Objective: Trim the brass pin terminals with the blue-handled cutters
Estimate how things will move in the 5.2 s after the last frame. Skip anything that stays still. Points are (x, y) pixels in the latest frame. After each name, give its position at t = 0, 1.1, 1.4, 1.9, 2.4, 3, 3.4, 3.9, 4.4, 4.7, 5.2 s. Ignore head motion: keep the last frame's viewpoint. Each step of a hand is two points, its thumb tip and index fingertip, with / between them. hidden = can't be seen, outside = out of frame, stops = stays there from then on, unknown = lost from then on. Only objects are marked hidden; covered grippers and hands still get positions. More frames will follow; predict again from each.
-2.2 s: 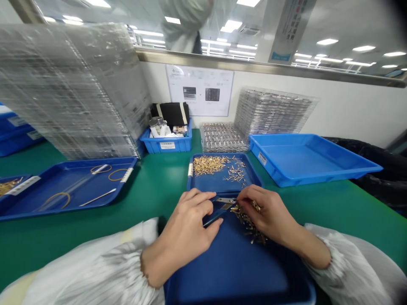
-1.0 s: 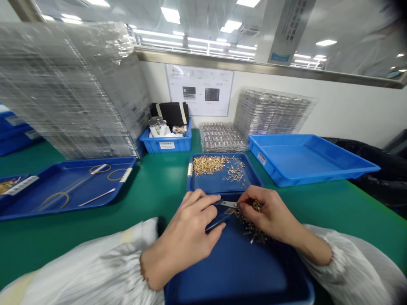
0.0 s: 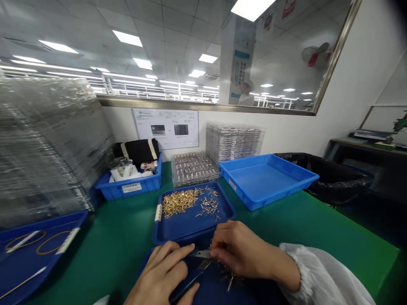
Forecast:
blue-handled cutters: (195, 266) (190, 260) (192, 263) (192, 264) (192, 262) (195, 267) (186, 255) (185, 255) (188, 257) (193, 264) (192, 265)
left hand: (189, 279)/(186, 281) (188, 276)/(181, 287) (192, 282)/(187, 292) (192, 280)/(188, 291) (194, 278)/(180, 290) (195, 286)/(188, 296) (186, 266)/(175, 282) (184, 268)/(177, 281) (186, 273)/(180, 284) (192, 281)/(186, 290) (192, 281)/(190, 285)
right hand: (215, 248)/(215, 252) (218, 240)/(214, 250) (217, 247)/(214, 256) (219, 249)/(214, 257) (218, 240)/(221, 248) (219, 254)/(218, 258) (227, 227)/(224, 224) (218, 238)/(216, 246) (219, 239)/(216, 248) (216, 243)/(210, 253) (216, 247)/(211, 255)

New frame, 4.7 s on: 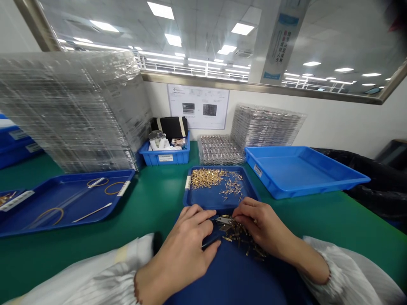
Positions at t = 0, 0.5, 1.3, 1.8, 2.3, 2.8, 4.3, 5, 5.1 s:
left hand: (217, 239)/(211, 244) (216, 239)/(214, 241) (220, 235)/(210, 242) (220, 244)/(215, 249) (213, 229)/(207, 237) (218, 241)/(211, 247) (221, 235)/(212, 244) (221, 242)/(217, 247) (218, 239)/(214, 245)
right hand: (240, 215)/(233, 222) (239, 219)/(234, 224) (241, 212)/(243, 219) (245, 229)/(243, 232) (242, 216)/(237, 213) (242, 217)/(238, 224) (242, 213)/(245, 219) (242, 218)/(241, 223) (250, 205)/(244, 200)

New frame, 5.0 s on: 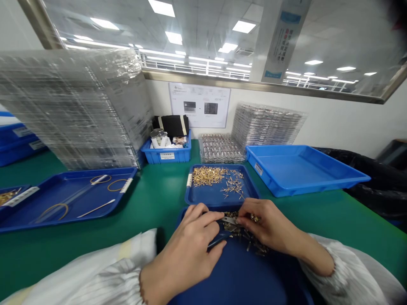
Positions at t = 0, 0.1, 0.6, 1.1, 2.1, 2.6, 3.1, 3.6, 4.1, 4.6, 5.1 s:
blue-handled cutters: (223, 226) (219, 222) (216, 218) (216, 220) (219, 226) (220, 224) (223, 224) (224, 226) (219, 222) (223, 226) (222, 227)
pile of brass pin terminals: (247, 236) (247, 236) (239, 225) (242, 229) stops
left hand: (222, 238)/(219, 243) (220, 234)/(216, 240) (215, 227)/(209, 236) (215, 231)/(209, 238) (221, 238)/(217, 243) (220, 236)/(218, 240) (222, 235)/(216, 243) (223, 240)/(221, 245) (218, 233)/(213, 239) (221, 238)/(217, 243) (222, 239)/(215, 245)
right hand: (243, 215)/(242, 219) (251, 202)/(245, 197) (252, 232)/(242, 219) (243, 216)/(242, 221) (244, 216)/(228, 207) (243, 216)/(238, 221) (244, 215)/(244, 219) (245, 224)/(245, 228) (255, 204)/(249, 208) (243, 215)/(241, 221) (243, 216)/(238, 222)

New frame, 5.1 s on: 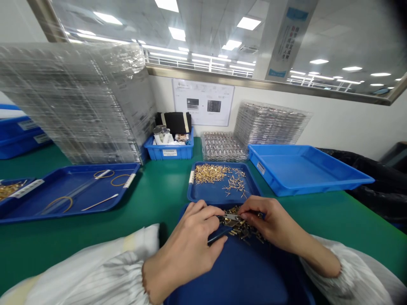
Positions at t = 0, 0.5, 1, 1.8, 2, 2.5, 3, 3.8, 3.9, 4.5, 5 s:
blue-handled cutters: (225, 224) (224, 223) (226, 223) (218, 211) (216, 210) (216, 212) (220, 219) (223, 223) (222, 223) (222, 221) (225, 219)
pile of brass pin terminals: (244, 227) (244, 227) (244, 227) (244, 227) (237, 220) (239, 227) stops
left hand: (224, 235)/(217, 241) (224, 234)/(218, 240) (225, 234)/(220, 240) (217, 221)/(214, 229) (215, 219)/(212, 227) (215, 221)/(211, 230) (220, 230)/(216, 235) (223, 234)/(219, 239) (223, 234)/(218, 240) (222, 232)/(218, 238) (225, 229)/(217, 237)
right hand: (245, 214)/(240, 220) (245, 215)/(240, 220) (248, 216)/(248, 220) (247, 204)/(241, 199) (237, 226)/(237, 214) (244, 216)/(242, 221) (245, 214)/(246, 218) (243, 215)/(232, 205) (243, 214)/(232, 204) (243, 215)/(238, 220) (245, 207)/(249, 215)

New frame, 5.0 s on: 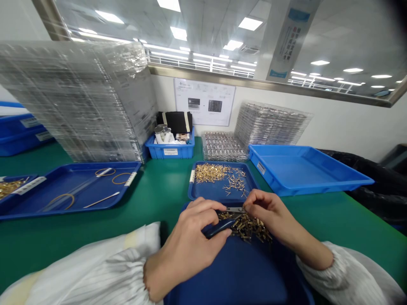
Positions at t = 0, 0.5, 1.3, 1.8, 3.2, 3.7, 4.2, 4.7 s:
blue-handled cutters: (226, 218) (226, 224) (216, 208) (220, 215) (223, 221) (226, 216) (226, 223) (216, 207)
pile of brass pin terminals: (247, 227) (247, 227) (232, 221) (242, 223) stops
left hand: (225, 227)/(218, 236) (225, 237)/(221, 244) (215, 216)/(210, 224) (219, 226)/(213, 231) (224, 232)/(217, 239) (226, 227)/(220, 234) (225, 236)/(222, 242) (216, 217)/(213, 223)
right hand: (246, 206)/(249, 214) (250, 224)/(247, 226) (245, 230)/(237, 220) (245, 210)/(237, 214) (244, 213)/(240, 219) (246, 207)/(248, 214) (248, 221)/(246, 224) (245, 202)/(237, 195)

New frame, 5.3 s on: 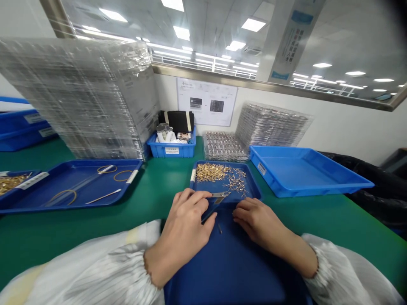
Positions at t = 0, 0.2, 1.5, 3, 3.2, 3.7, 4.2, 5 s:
blue-handled cutters: (214, 202) (214, 204) (222, 217) (226, 214) (225, 219) (226, 219) (219, 212) (222, 218)
pile of brass pin terminals: (241, 221) (240, 221) (247, 227) stops
left hand: (212, 212)/(208, 221) (213, 213)/(209, 221) (222, 230)/(217, 234) (226, 224)/(219, 232) (225, 230)/(218, 237) (225, 231)/(222, 235) (218, 221)/(215, 226) (221, 229)/(218, 235)
right hand: (236, 218)/(234, 221) (240, 213)/(233, 215) (243, 211)/(231, 207) (245, 204)/(247, 211) (248, 213)/(245, 217) (244, 217)/(245, 222) (241, 207)/(237, 210) (241, 211)/(236, 215)

